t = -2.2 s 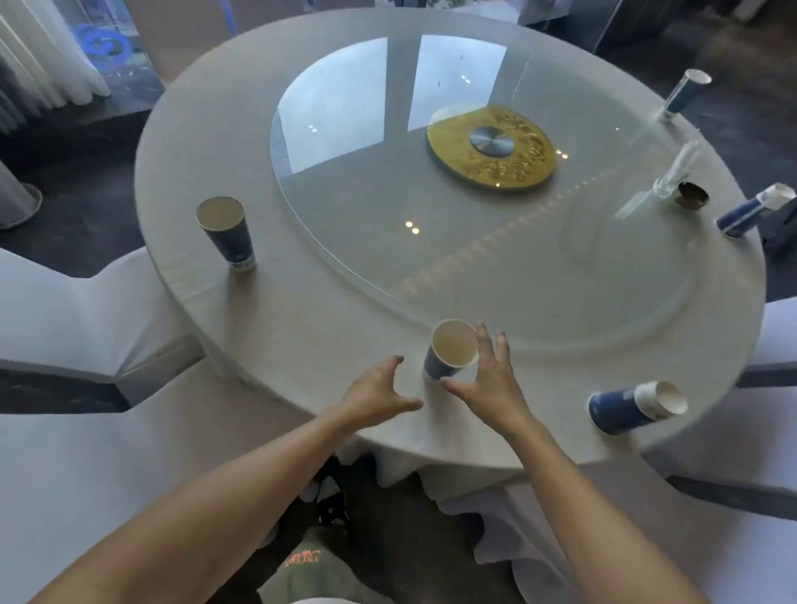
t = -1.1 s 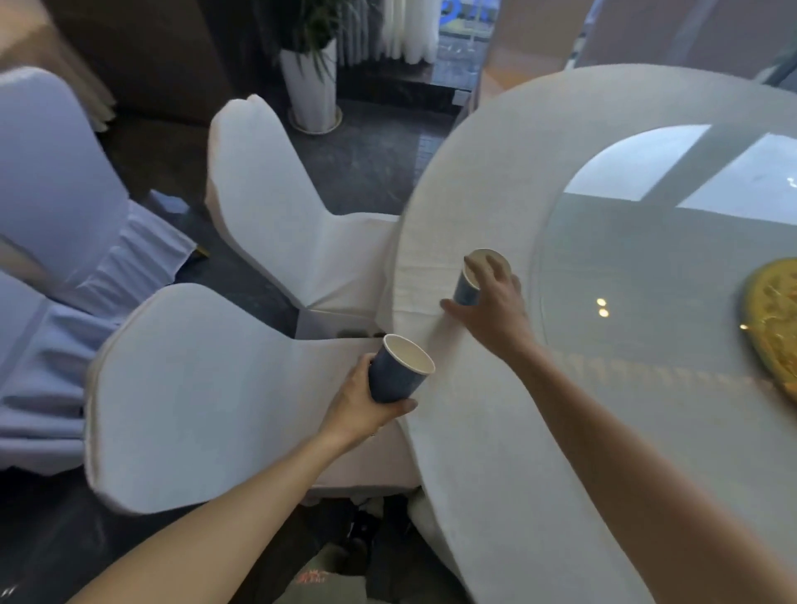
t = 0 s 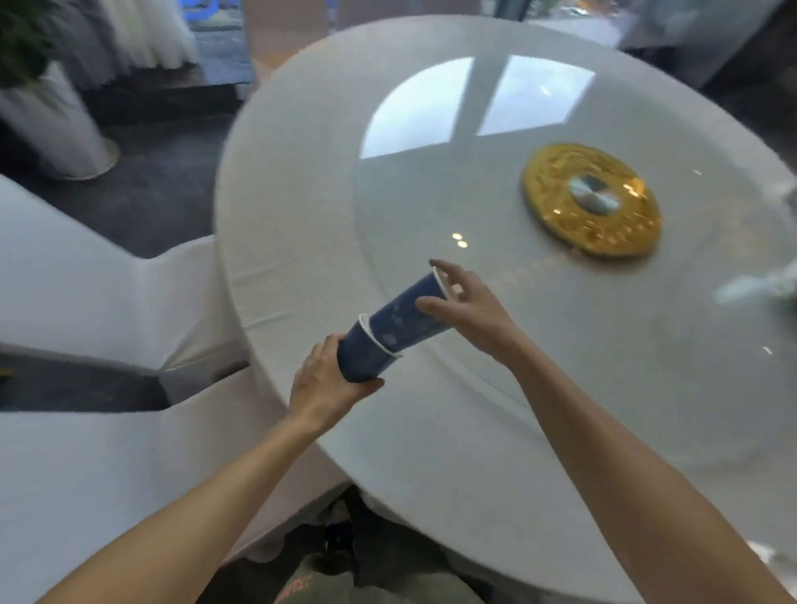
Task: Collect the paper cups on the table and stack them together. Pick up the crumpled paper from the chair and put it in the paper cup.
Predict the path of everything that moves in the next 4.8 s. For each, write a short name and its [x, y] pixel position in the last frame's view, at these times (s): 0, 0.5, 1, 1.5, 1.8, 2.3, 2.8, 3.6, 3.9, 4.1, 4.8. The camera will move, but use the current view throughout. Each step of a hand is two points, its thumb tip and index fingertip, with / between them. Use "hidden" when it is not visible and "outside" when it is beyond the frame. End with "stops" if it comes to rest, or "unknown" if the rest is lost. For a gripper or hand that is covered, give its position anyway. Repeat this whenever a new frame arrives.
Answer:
blue paper cup: [364, 354] [568, 462] [694, 583] outside outside outside outside outside outside outside outside
blue paper cup: [408, 314] [574, 425] [677, 545] [680, 570] outside hidden hidden hidden hidden hidden hidden
blue paper cup: [726, 568] [726, 568] [726, 568] [758, 582] outside outside outside outside outside outside outside
left hand: [386, 384]/[351, 343] [597, 509]/[581, 446] outside/[680, 553] outside/[685, 577] outside outside outside outside outside outside outside
right hand: [417, 297]/[428, 261] [611, 440]/[599, 418] [753, 569]/[733, 518] [777, 593]/outside outside outside outside outside outside/[636, 603] outside outside

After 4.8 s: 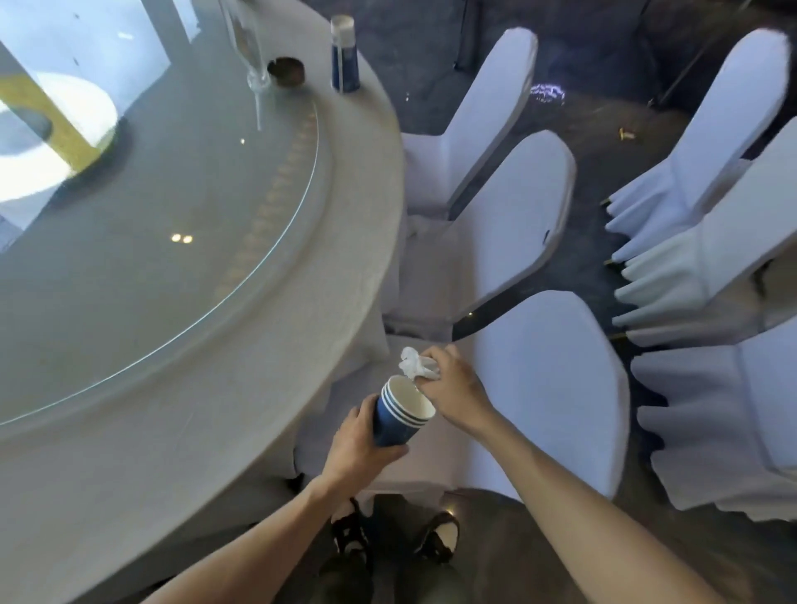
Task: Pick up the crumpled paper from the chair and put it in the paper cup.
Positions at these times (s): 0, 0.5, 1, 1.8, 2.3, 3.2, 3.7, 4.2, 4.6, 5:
blue paper cup: [396, 421] [463, 428] [536, 404] [565, 237] [565, 196] [457, 205] [437, 232] [452, 186] [465, 116] [483, 70]
blue paper cup: [408, 400] [468, 391] [539, 368] [561, 212] [556, 173] [444, 201] [425, 229] [441, 180] [454, 110] [470, 62]
crumpled white paper: hidden [414, 228] [414, 228] [414, 228] [414, 228] [414, 228] [423, 197] [436, 155] [457, 94] hidden
left hand: [409, 448]/[385, 396] [491, 456]/[452, 395] [569, 423]/[520, 377] [595, 246]/[550, 224] [588, 194]/[546, 186] [471, 195]/[443, 207] [449, 221]/[424, 237] [467, 179]/[437, 188] [478, 108]/[449, 112] [497, 66]/[470, 64]
right hand: [410, 374]/[421, 366] [509, 414]/[509, 422] [583, 379]/[568, 387] [596, 210]/[585, 214] [599, 160]/[571, 157] [461, 167]/[436, 166] [429, 226]/[414, 233] [439, 154]/[440, 151] [467, 86]/[454, 89] [491, 41]/[487, 57]

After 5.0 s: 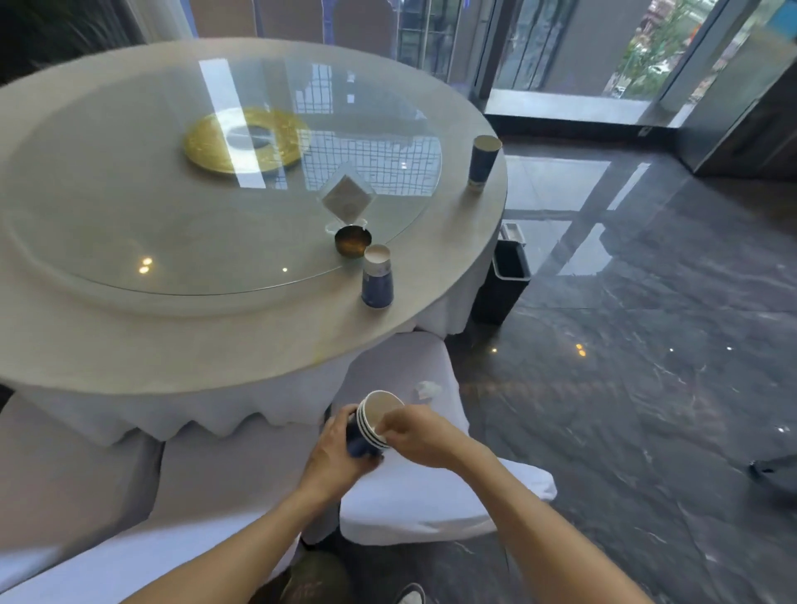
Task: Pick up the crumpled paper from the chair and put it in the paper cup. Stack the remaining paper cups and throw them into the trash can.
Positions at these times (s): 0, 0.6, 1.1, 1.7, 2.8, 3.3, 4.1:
blue paper cup: [360, 436] [391, 392] [383, 391] [388, 404] [349, 365] [340, 362] [507, 291]
blue paper cup: [381, 413] [405, 375] [395, 377] [397, 389] [360, 345] [353, 341] [492, 260]
blue paper cup: [377, 276] [377, 276] [377, 276] [377, 276] [377, 276] [387, 279] [534, 344]
crumpled white paper: [427, 391] [427, 391] [427, 391] [423, 399] [362, 347] [354, 343] [490, 259]
left hand: [383, 459]/[364, 411] [409, 408]/[387, 376] [399, 402]/[376, 378] [403, 412]/[378, 391] [369, 371]/[343, 348] [364, 367]/[339, 347] [530, 294]/[487, 263]
right hand: [389, 428]/[381, 434] [433, 364]/[429, 350] [442, 385]/[422, 365] [429, 399]/[425, 395] [375, 271]/[357, 249] [408, 280]/[399, 262] [557, 379]/[555, 349]

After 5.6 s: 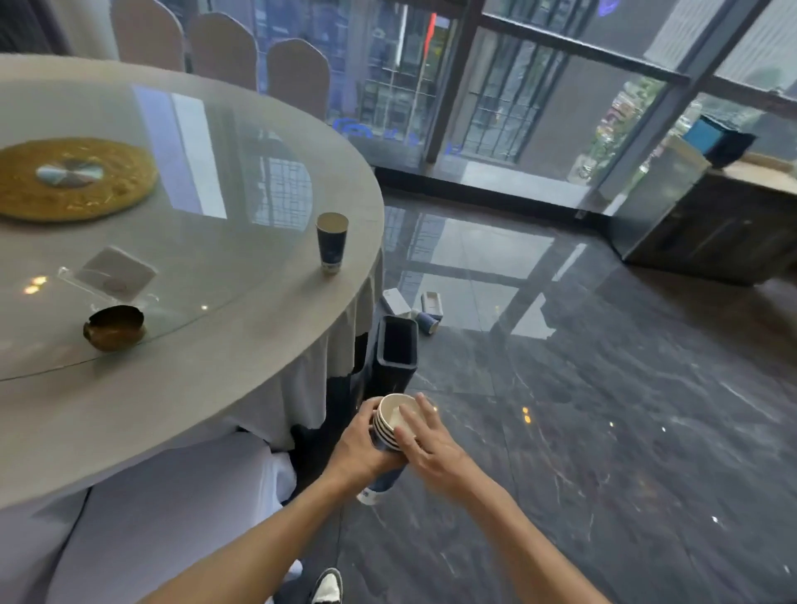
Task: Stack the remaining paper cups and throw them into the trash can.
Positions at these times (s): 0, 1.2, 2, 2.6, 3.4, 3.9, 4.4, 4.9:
blue paper cup: [397, 413] [286, 263] [313, 170] [369, 223] [395, 240] [415, 259] [418, 303] [410, 344]
blue paper cup: [385, 468] [318, 259] [342, 171] hidden hidden hidden hidden hidden
blue paper cup: [331, 242] [331, 236] [366, 237] [378, 243] [399, 248] [418, 257] [409, 293] [402, 320]
left hand: [415, 459]/[395, 407] [332, 239]/[292, 230] [342, 153]/[307, 139] [381, 206]/[361, 183] [416, 217]/[396, 203] [422, 225]/[417, 231] [419, 271]/[420, 272] [410, 311]/[409, 307]
right hand: [396, 434]/[400, 408] [333, 230]/[344, 208] [356, 223]/[364, 207] [368, 224]/[378, 205] [416, 208]/[407, 216] [441, 232]/[435, 229] [440, 270]/[433, 263] [424, 304]/[420, 306]

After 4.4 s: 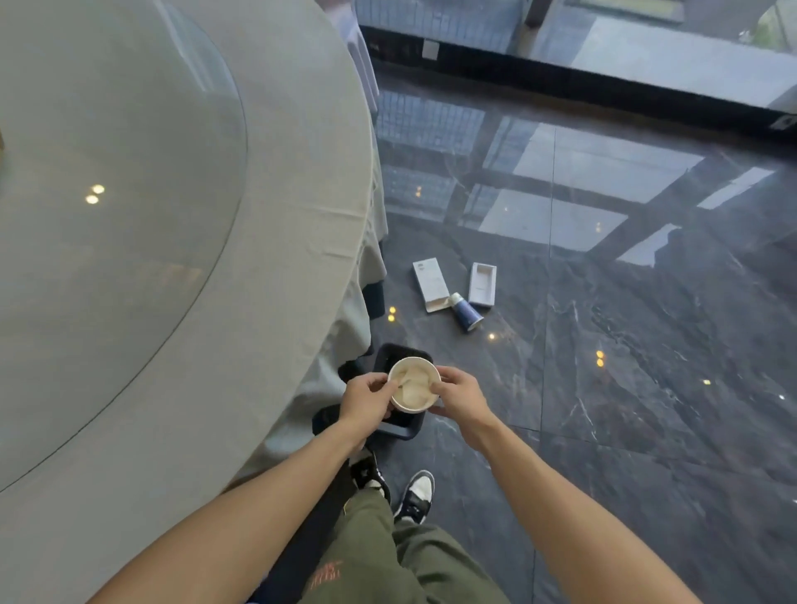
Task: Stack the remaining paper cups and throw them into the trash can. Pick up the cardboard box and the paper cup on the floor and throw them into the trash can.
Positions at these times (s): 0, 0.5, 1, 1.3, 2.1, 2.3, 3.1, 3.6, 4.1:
blue paper cup: [413, 384] [407, 413] [400, 421] [395, 418] [397, 404] stops
left hand: [394, 385]/[398, 382] [396, 400]/[395, 392] [392, 409]/[397, 406] [389, 416]/[391, 409] [498, 308]/[470, 292] [538, 282]/[501, 257] [522, 210]/[481, 206] [472, 257]/[451, 259] [445, 276]/[415, 280]
right hand: [432, 392]/[422, 377] [419, 397]/[415, 392] [411, 404]/[409, 405] [406, 407]/[406, 407] [535, 326]/[534, 308] [571, 295]/[572, 268] [562, 226]/[569, 208] [502, 264]/[509, 252] [487, 286]/[495, 283]

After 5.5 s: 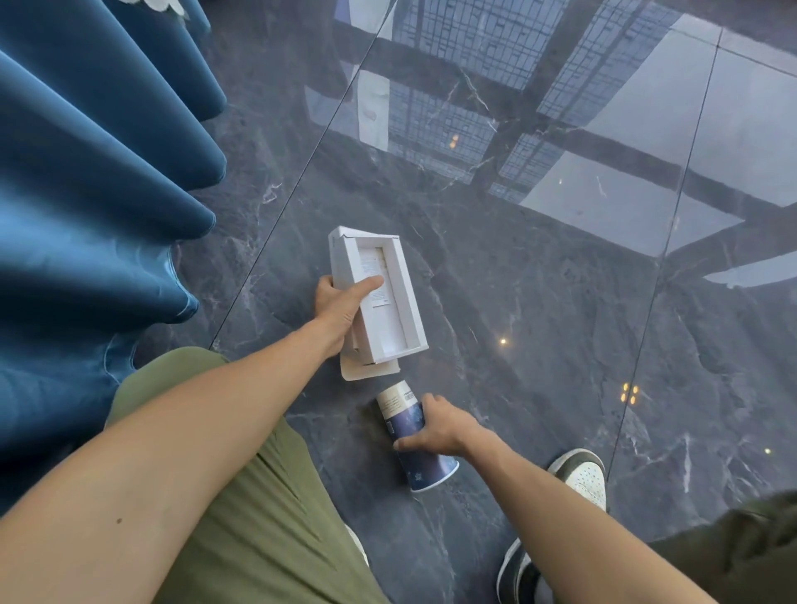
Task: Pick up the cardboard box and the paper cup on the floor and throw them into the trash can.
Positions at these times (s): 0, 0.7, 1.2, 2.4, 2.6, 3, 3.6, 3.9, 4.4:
blue paper cup: [417, 438] [564, 338] hidden hidden hidden hidden hidden hidden hidden
white cardboard tray: [386, 299] [425, 339] hidden hidden hidden hidden hidden hidden hidden
left hand: [381, 282]/[352, 281] [444, 311]/[359, 285] unknown
right hand: [392, 442]/[418, 413] [529, 316]/[545, 330] unknown

